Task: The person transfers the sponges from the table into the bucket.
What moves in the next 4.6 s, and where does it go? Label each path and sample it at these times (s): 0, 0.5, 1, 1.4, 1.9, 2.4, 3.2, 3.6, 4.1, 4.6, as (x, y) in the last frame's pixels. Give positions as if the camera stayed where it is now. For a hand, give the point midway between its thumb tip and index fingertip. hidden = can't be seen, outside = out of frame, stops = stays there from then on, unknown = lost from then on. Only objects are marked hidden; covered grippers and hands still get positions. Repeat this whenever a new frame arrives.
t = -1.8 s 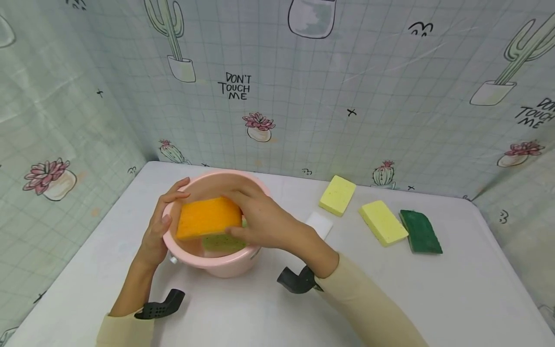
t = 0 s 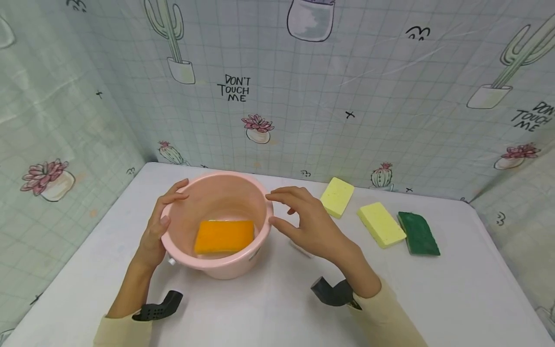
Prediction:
yellow sponge: (336, 197) (336, 197) (336, 197) (336, 197) (336, 197) (336, 197) (331, 195) (331, 195) (327, 201) (325, 204)
right hand: (266, 211) (290, 208) (316, 202) (329, 198) (340, 198) (347, 199) (341, 201) (340, 201) (342, 201) (338, 206)

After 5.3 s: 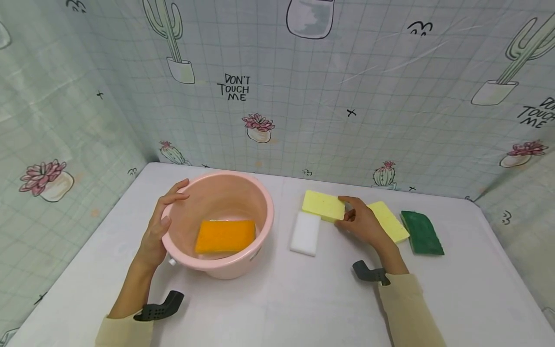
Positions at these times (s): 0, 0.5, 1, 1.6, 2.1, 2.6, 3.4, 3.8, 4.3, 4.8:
yellow sponge: (323, 205) (326, 202) (325, 194) (316, 182) (302, 179) (271, 186) (223, 206) (217, 212) (206, 221) (205, 219)
right hand: (337, 211) (341, 206) (339, 199) (333, 189) (321, 187) (291, 192) (245, 206) (236, 209) (222, 216) (217, 221)

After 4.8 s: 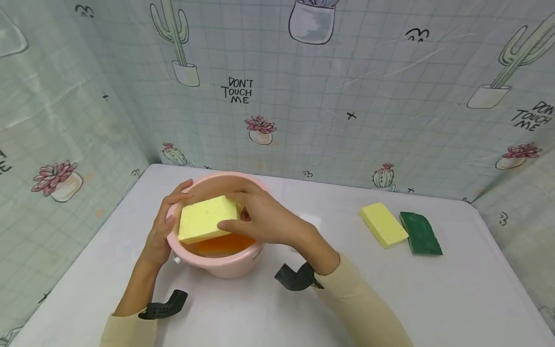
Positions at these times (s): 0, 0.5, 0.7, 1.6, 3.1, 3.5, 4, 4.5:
yellow sponge: (208, 219) (219, 232) stops
right hand: (221, 220) (231, 202) (241, 198) (290, 203) (319, 222) (317, 226) (318, 229) (321, 237)

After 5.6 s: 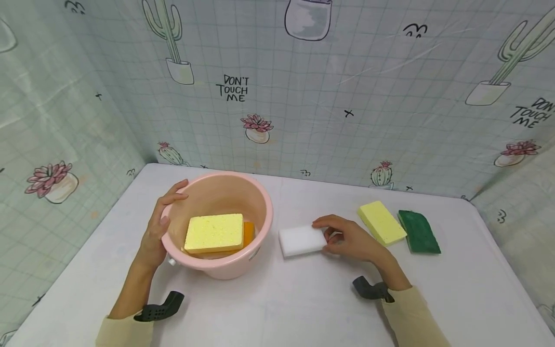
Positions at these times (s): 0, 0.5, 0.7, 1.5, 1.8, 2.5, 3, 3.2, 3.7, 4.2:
white sponge: (303, 241) (305, 229) (308, 224) (309, 215) (309, 211) (292, 204) (261, 191) (252, 189) (228, 192) (220, 199)
right hand: (318, 239) (321, 232) (324, 229) (326, 222) (326, 219) (313, 213) (283, 201) (274, 198) (249, 196) (237, 200)

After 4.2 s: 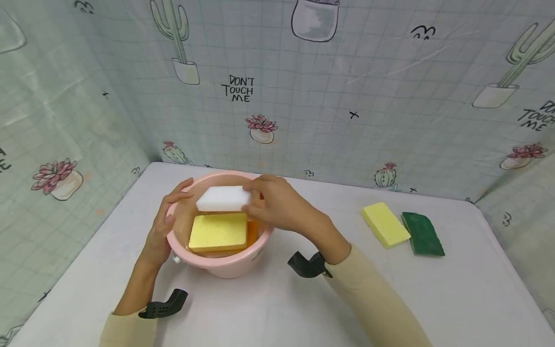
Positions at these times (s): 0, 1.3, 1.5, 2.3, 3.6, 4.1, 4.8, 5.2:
right hand: (242, 200) (252, 192) (267, 190) (346, 205) (399, 239) stops

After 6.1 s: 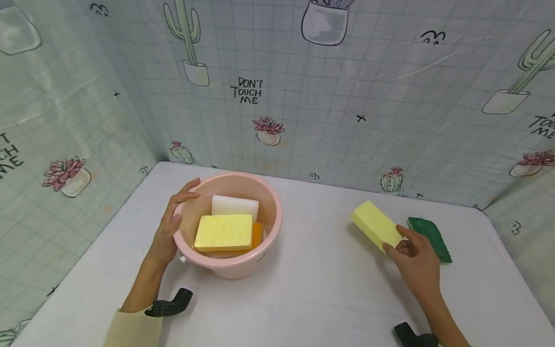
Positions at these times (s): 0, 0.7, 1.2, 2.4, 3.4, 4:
yellow sponge: (377, 227) (360, 213) (335, 205) (263, 204) (226, 225) (223, 227)
right hand: (390, 237) (371, 223) (345, 214) (280, 211) (239, 225) (235, 228)

